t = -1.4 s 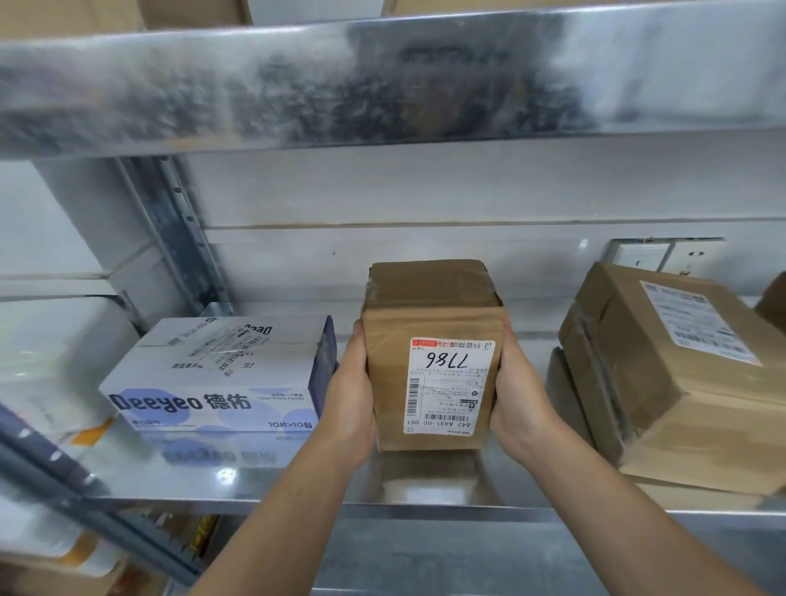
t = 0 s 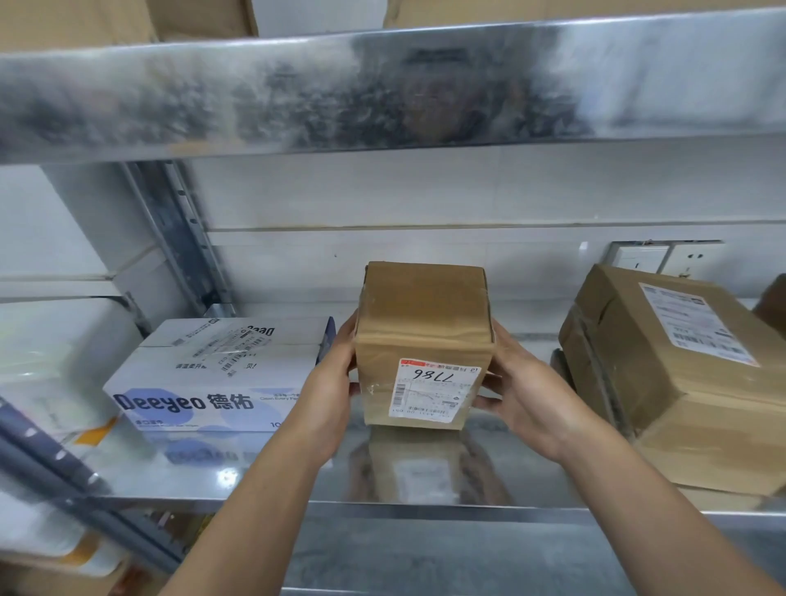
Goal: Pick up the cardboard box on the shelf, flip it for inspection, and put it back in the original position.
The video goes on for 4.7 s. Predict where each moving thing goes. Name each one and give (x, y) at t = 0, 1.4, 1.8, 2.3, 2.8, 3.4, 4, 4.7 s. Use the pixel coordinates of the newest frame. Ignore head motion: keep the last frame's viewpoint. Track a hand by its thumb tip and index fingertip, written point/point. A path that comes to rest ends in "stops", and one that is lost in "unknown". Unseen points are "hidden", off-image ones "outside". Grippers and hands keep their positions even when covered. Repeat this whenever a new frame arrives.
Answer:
small brown cardboard box labeled 7786: (424, 343) (427, 377) (427, 378) (430, 377) (433, 352) (438, 368) (437, 376) (430, 383)
left hand: (358, 337)/(368, 316) (371, 367)/(376, 342) (376, 370)/(376, 344) (376, 367)/(379, 330) (365, 338)/(381, 319) (390, 317)/(393, 299) (389, 325)/(376, 310) (375, 336)/(408, 364)
right hand: (479, 323)/(459, 304) (472, 363)/(466, 331) (473, 365)/(461, 331) (477, 364)/(464, 328) (494, 366)/(476, 322) (476, 351)/(455, 355) (474, 357)/(457, 361) (462, 355)/(442, 355)

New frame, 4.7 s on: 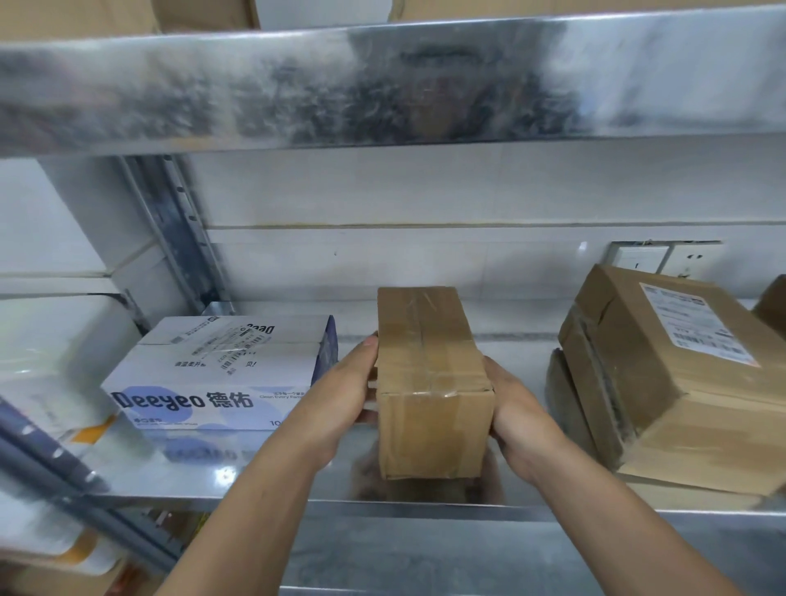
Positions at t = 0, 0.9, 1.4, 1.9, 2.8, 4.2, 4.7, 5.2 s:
small brown cardboard box labeled 7786: (431, 382) (436, 357) (435, 373) (427, 367) (434, 356) (433, 337) (432, 352) (436, 345)
left hand: (376, 335)/(409, 363) (369, 309)/(381, 304) (371, 319)/(397, 310) (372, 309)/(378, 325) (351, 292)/(361, 323) (363, 313)/(379, 289) (363, 324)/(409, 314) (373, 321)/(382, 297)
right hand: (463, 355)/(443, 354) (492, 316)/(470, 299) (471, 336)/(450, 328) (458, 337)/(432, 338) (476, 311)/(455, 297) (491, 307)/(476, 287) (490, 322)/(470, 300) (496, 332)/(487, 287)

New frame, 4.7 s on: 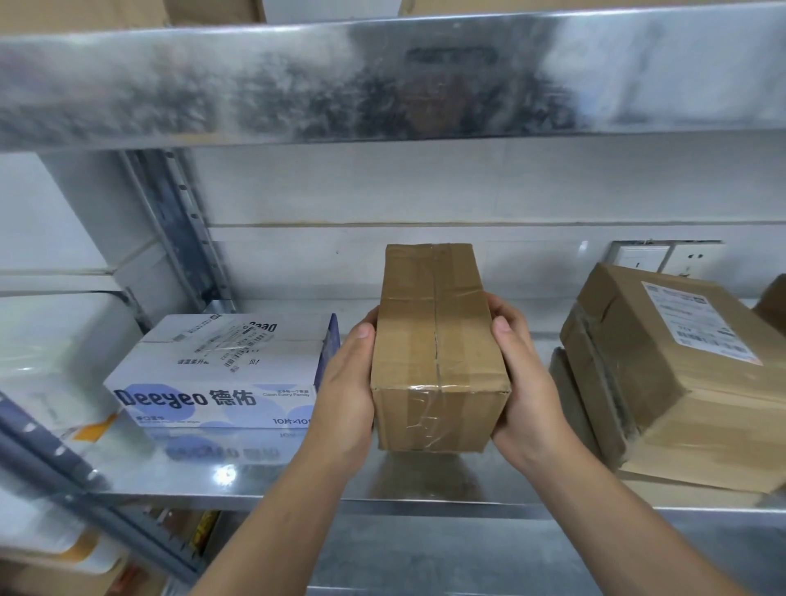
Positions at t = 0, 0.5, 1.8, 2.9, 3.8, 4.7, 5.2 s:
small brown cardboard box labeled 7786: (437, 349) (440, 342) (432, 382) (433, 381) (428, 350) (445, 354) (443, 353)
left hand: (368, 322)/(414, 311) (377, 318)/(387, 295) (402, 345)/(398, 342) (403, 354)/(400, 351) (379, 306)/(381, 303) (408, 297)/(413, 305) (408, 306)/(413, 313)
right hand: (496, 319)/(475, 297) (500, 330)/(491, 285) (454, 351)/(447, 362) (454, 357)/(446, 367) (482, 289)/(468, 310) (463, 292)/(460, 298) (461, 297)/(461, 300)

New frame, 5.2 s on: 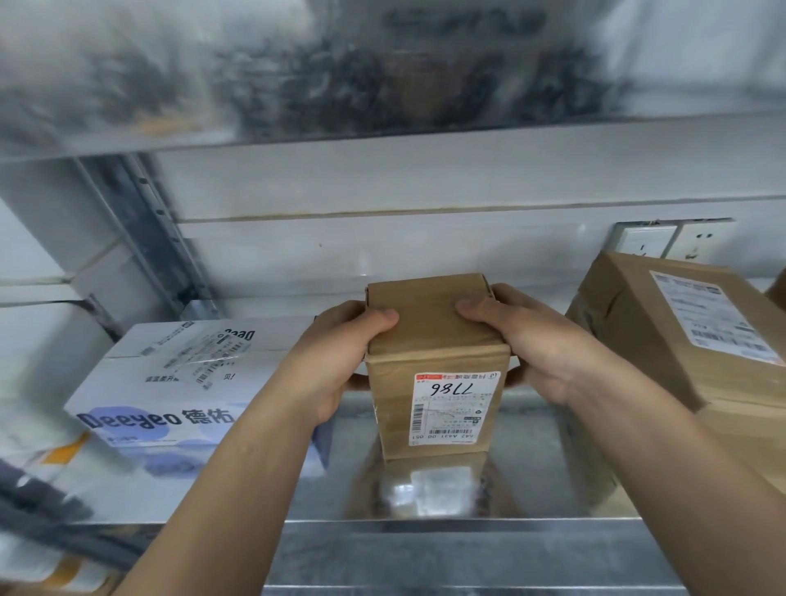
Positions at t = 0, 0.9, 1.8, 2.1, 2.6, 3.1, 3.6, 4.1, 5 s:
small brown cardboard box labeled 7786: (435, 362) (435, 362) (444, 343) (439, 351) (442, 376) (448, 388) (448, 386) (448, 388) (444, 364)
left hand: (393, 312)/(399, 320) (394, 310)/(403, 322) (361, 338)/(372, 338) (351, 343)/(355, 327) (377, 343)/(382, 356) (387, 344)/(384, 358) (389, 347)/(381, 360) (394, 347)/(382, 360) (390, 352)/(376, 345)
right hand: (453, 300)/(453, 301) (453, 295)/(452, 299) (524, 305)/(495, 299) (527, 320)/(521, 298) (527, 320)/(498, 345) (491, 346)/(491, 364) (492, 349)/(494, 367) (491, 351)/(494, 366) (511, 327)/(498, 331)

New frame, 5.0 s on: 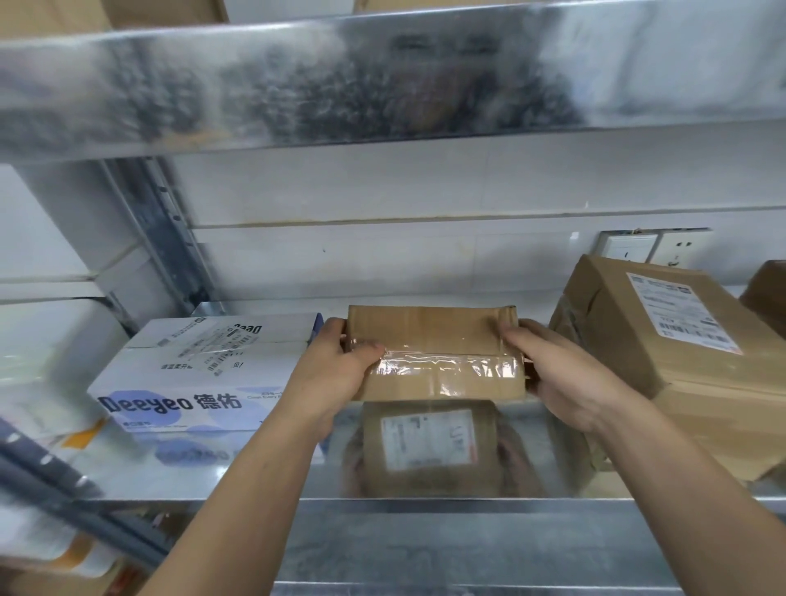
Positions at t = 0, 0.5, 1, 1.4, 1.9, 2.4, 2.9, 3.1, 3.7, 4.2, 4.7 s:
small brown cardboard box labeled 7786: (435, 354) (439, 368) (438, 375) (438, 380) (437, 381) (439, 381) (442, 376) (441, 375) (421, 353) (422, 359) (420, 360)
left hand: (385, 342)/(373, 336) (368, 325)/(368, 333) (383, 351)/(380, 344) (386, 354)/(386, 347) (386, 354)/(386, 350) (374, 337)/(376, 342) (355, 358)/(376, 369) (352, 375)/(371, 382) (363, 325)/(374, 337) (396, 308)/(399, 313) (393, 315)/(397, 309)
right hand: (495, 320)/(485, 326) (520, 314)/(500, 327) (479, 346)/(483, 340) (477, 357)/(479, 353) (475, 357)/(477, 357) (481, 354)/(480, 352) (490, 354)/(485, 356) (492, 354)/(483, 355) (471, 353)/(460, 331) (472, 302)/(444, 319) (440, 315)/(431, 323)

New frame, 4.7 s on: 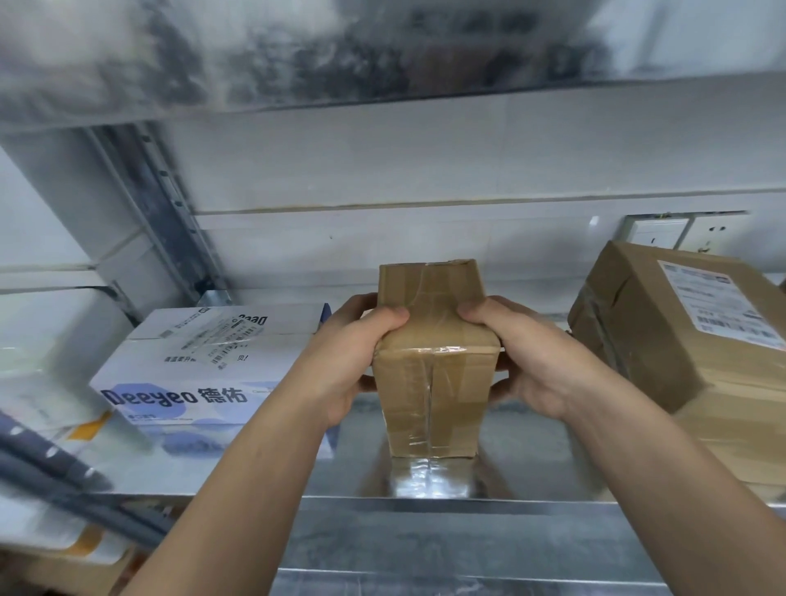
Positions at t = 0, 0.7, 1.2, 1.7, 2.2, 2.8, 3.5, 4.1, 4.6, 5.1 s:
small brown cardboard box labeled 7786: (434, 355) (432, 356) (435, 362) (438, 375) (442, 379) (441, 383) (463, 380) (439, 374) (426, 369) (425, 364)
left hand: (405, 307)/(409, 300) (408, 305)/(409, 301) (373, 287)/(386, 303) (404, 323)/(402, 319) (422, 346)/(409, 327) (419, 348)/(413, 333) (386, 365)/(386, 363) (379, 345)/(427, 355) (371, 327)/(406, 339) (361, 332)/(360, 333)
right hand: (455, 307)/(445, 315) (456, 299)/(444, 311) (515, 258)/(480, 292) (468, 316)/(467, 322) (448, 342)/(449, 337) (447, 346)/(444, 343) (499, 344)/(480, 345) (494, 350)/(460, 353) (489, 330)/(437, 338) (480, 324)/(439, 329)

